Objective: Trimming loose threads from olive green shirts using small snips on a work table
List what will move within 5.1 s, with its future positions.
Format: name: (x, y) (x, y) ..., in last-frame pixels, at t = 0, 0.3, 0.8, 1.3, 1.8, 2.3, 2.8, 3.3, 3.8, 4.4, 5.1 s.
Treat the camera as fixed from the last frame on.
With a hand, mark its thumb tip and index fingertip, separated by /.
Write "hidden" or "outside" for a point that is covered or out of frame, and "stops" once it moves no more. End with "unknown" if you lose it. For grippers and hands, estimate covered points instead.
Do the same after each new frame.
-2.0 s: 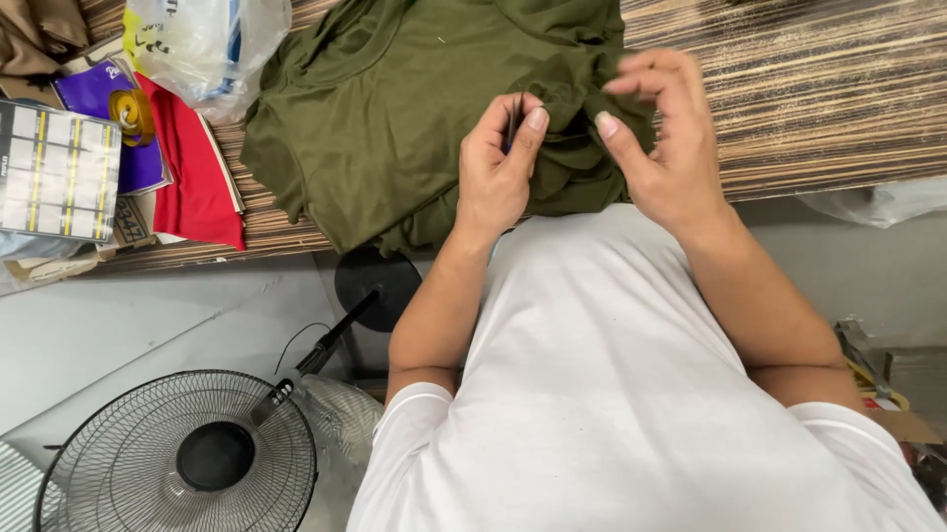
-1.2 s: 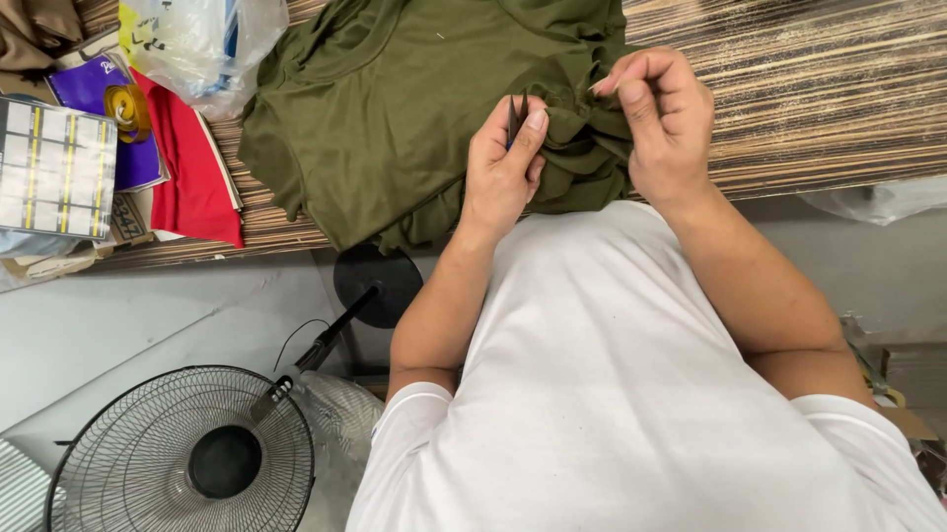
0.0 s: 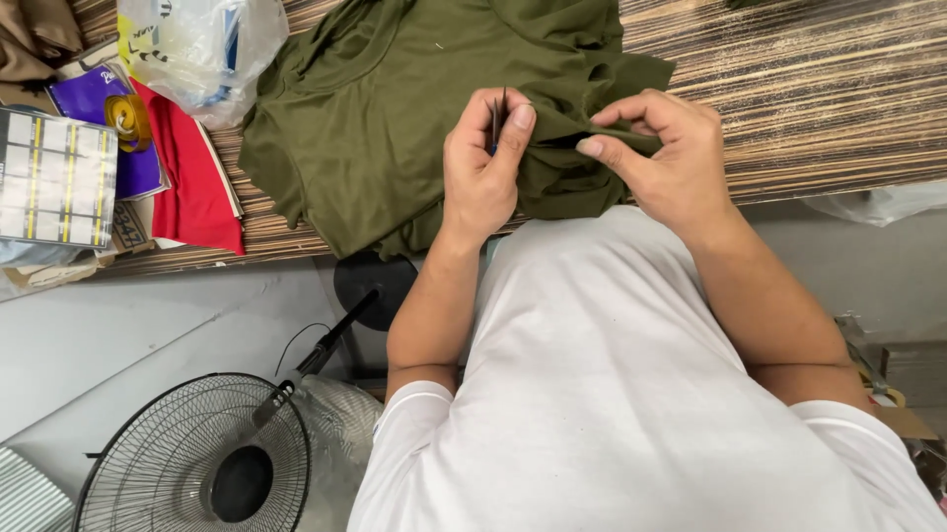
small black thread snips: (496, 126) (501, 148) (519, 159) (512, 102) (599, 154) (595, 156) (581, 171) (545, 182) (512, 163) (478, 120) (566, 160)
olive green shirt: (441, 115) (442, 115) (443, 118) (444, 117) (445, 111) (440, 116) (431, 120) (417, 124) (414, 123) (404, 116) (407, 117)
left hand: (523, 112)/(527, 121) (536, 126)/(534, 135) (550, 140)/(548, 141) (541, 89)/(535, 81) (617, 160)/(599, 106) (610, 165)/(589, 114) (590, 184)/(571, 139) (560, 187)/(546, 156) (558, 163)/(539, 118) (508, 108)/(507, 120) (565, 176)/(578, 127)
right hand: (580, 141)/(601, 122) (592, 128)/(610, 107) (592, 148)/(624, 138) (616, 102)/(613, 108) (629, 94)/(631, 106) (625, 109)/(623, 113) (606, 141)/(602, 142) (581, 150)/(578, 149) (585, 136)/(582, 136) (601, 123)/(602, 131) (605, 94)/(600, 98)

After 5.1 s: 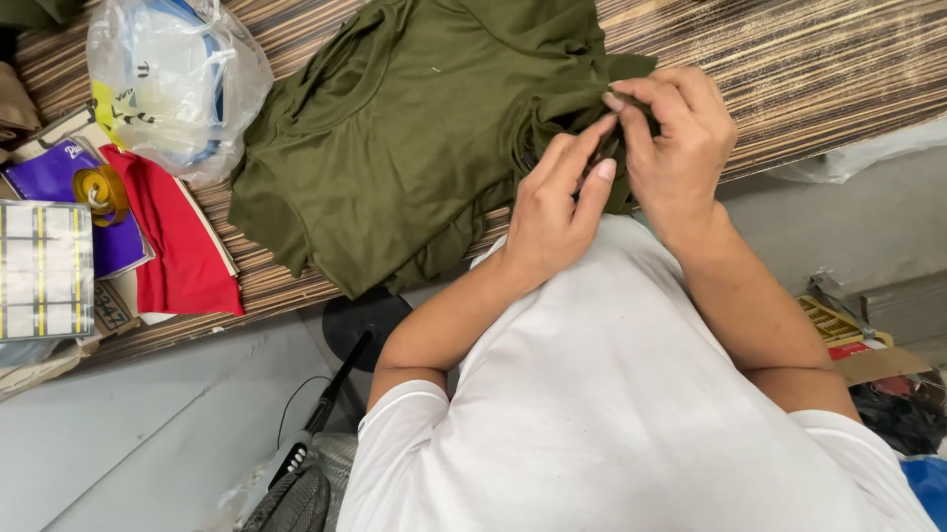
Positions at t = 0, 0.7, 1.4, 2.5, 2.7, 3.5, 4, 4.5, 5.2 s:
small black thread snips: (599, 152) (589, 133) (577, 135) (573, 135) (574, 138) (573, 145) (579, 141) (589, 151) (522, 126)
left hand: (601, 167)/(606, 118) (593, 151)/(581, 98) (576, 150)/(578, 110) (571, 148)/(571, 115) (569, 152)/(573, 122) (580, 159)/(571, 124) (582, 159)/(577, 126) (595, 163)/(587, 131) (543, 106)/(538, 112)
right hand: (624, 85)/(621, 88) (615, 100)/(612, 93) (611, 110)/(605, 104) (603, 115)/(598, 113) (609, 105)/(605, 105) (606, 115)/(601, 112) (608, 119)/(599, 118) (616, 119)/(608, 121) (665, 68)/(656, 76)

